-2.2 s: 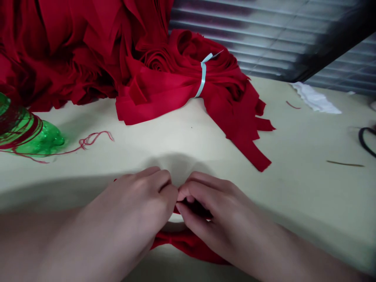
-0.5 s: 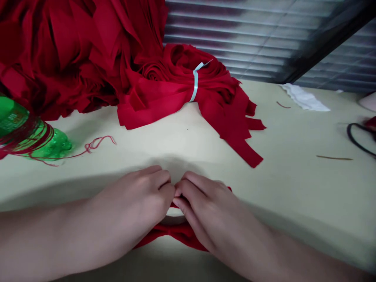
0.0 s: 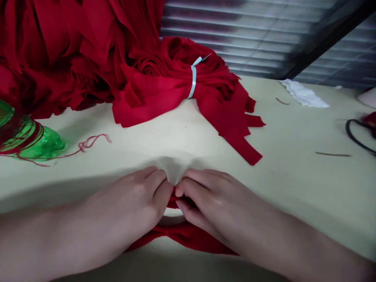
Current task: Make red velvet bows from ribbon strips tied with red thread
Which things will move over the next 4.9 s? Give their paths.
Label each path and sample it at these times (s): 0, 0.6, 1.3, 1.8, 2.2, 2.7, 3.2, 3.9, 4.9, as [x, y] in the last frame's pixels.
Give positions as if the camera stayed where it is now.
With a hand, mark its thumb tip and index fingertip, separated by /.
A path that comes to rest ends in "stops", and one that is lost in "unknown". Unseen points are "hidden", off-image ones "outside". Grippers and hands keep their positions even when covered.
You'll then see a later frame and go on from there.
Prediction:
red velvet ribbon strip: [173, 200] [176, 200] [167, 197] [164, 197] [163, 196] [164, 195] [171, 202] [173, 200] [174, 191]
right hand: [184, 201]/[187, 206] [184, 202]/[190, 210] [182, 200]/[178, 210] [183, 198]/[180, 209] [178, 197]/[178, 207] [178, 195]/[177, 206] [180, 199]/[180, 207] [181, 196]/[180, 207] [184, 219]/[180, 223]

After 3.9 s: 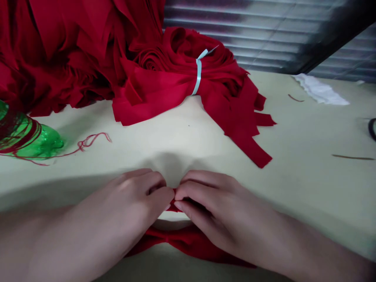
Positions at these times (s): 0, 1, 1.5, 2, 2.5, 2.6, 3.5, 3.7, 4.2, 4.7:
red velvet ribbon strip: [173, 204] [175, 194] [172, 195] [172, 195] [174, 201] [174, 200] [174, 202] [175, 203] [177, 202] [188, 203]
left hand: [155, 204]/[168, 211] [154, 204]/[161, 215] [165, 202]/[171, 219] unknown
right hand: [182, 200]/[181, 211] [185, 226]/[181, 228] [185, 206]/[181, 215] [185, 203]/[178, 212] [181, 190]/[174, 198] [180, 190]/[176, 198] [185, 194]/[181, 195] [191, 197]/[183, 200] [182, 203]/[178, 198] [184, 200]/[180, 203]

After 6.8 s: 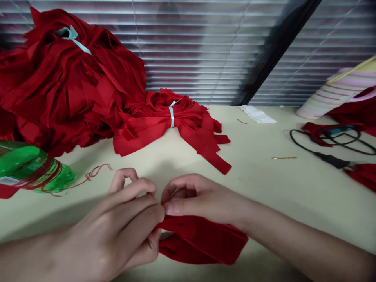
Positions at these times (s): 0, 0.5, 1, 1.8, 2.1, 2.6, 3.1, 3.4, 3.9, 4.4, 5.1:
red velvet ribbon strip: [166, 222] [157, 217] [99, 231] [86, 206] [85, 205] [93, 203] [109, 217] outside [157, 232] [147, 221] [141, 207]
piece of red thread: [95, 171] [95, 171] [95, 171] [82, 175] [77, 181] [135, 170] [156, 177] [164, 175] [143, 193] [138, 202] [135, 230]
left hand: [153, 218]/[156, 229] [155, 218]/[146, 227] [96, 234]/[91, 247] [80, 209]/[82, 212] [81, 205]/[83, 207] [87, 205]/[88, 208] [100, 219]/[106, 224] outside [151, 236]/[155, 239] [141, 225]/[147, 228] [136, 213]/[141, 209]
right hand: [164, 213]/[164, 204] [169, 214]/[170, 226] [102, 199]/[110, 194] [91, 169]/[101, 174] [79, 172]/[93, 177] [145, 163]/[156, 174] [158, 152]/[167, 159] [172, 150]/[183, 162] [148, 184]/[149, 196] [141, 190]/[146, 199] outside

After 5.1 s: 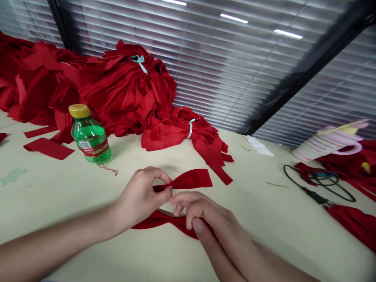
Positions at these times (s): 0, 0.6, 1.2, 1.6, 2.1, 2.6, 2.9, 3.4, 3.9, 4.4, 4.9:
red velvet ribbon strip: [171, 185] [174, 184] [175, 184] [174, 187] [175, 191] [179, 196] [176, 193] [174, 192] [173, 188] [175, 187] [182, 220]
piece of red thread: [174, 193] [175, 192] [177, 194] [181, 205] [177, 195] [177, 199] [177, 201] [175, 205] [176, 201] [176, 193] hidden
left hand: [167, 188]/[170, 187] [172, 185]/[173, 183] [174, 188]/[173, 185] [172, 189]/[173, 188] [172, 193]/[173, 196] [174, 199]/[175, 200] [174, 195]/[176, 198] [173, 193]/[173, 195] [167, 191]/[171, 192] [175, 188]/[172, 190] [176, 222]/[181, 222]
right hand: [197, 220]/[189, 229] [177, 191]/[176, 198] [180, 199]/[187, 214] [195, 216]/[185, 225] [187, 185]/[184, 201] [187, 200]/[185, 212] [187, 208]/[185, 220] [185, 211]/[185, 224] [185, 213]/[187, 225] [183, 206]/[195, 215] [187, 208]/[196, 214]

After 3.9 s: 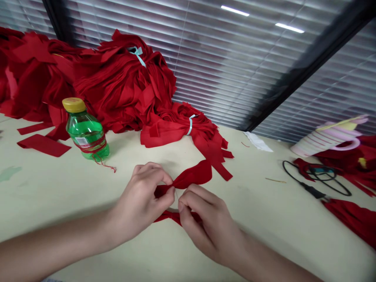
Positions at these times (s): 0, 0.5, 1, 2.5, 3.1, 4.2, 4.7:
red velvet ribbon strip: [173, 185] [176, 184] [183, 217] [178, 188] [189, 230] [177, 189] [183, 200]
piece of red thread: [177, 197] [177, 189] hidden hidden hidden hidden hidden
left hand: [168, 188]/[171, 189] [176, 184]/[172, 186] [177, 218]/[182, 219] [177, 191]/[176, 191] [182, 229]/[189, 238] [173, 190]/[174, 191] [185, 205]/[179, 205]
right hand: [186, 209]/[189, 222] [184, 202]/[196, 211] [188, 205]/[198, 211] [184, 198]/[195, 209] [195, 221]/[204, 231] [186, 209]/[187, 220] [191, 203]/[196, 216]

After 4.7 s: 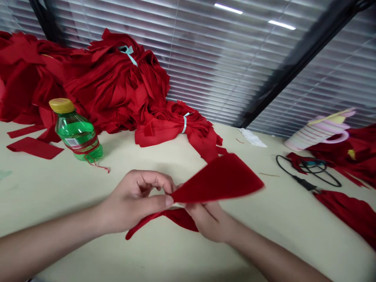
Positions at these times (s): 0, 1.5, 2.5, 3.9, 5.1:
red velvet ribbon strip: [173, 197] [164, 185] [175, 209] [167, 176] [174, 227]
piece of red thread: hidden [165, 197] hidden [171, 184] [173, 218]
left hand: [174, 201]/[169, 202] [163, 187]/[163, 188] [175, 209]/[176, 211] [169, 178]/[168, 178] [174, 229]/[182, 208]
right hand: [181, 199]/[186, 211] [181, 202]/[181, 217] [187, 197]/[196, 206] [181, 179]/[179, 188] [177, 225]/[175, 226]

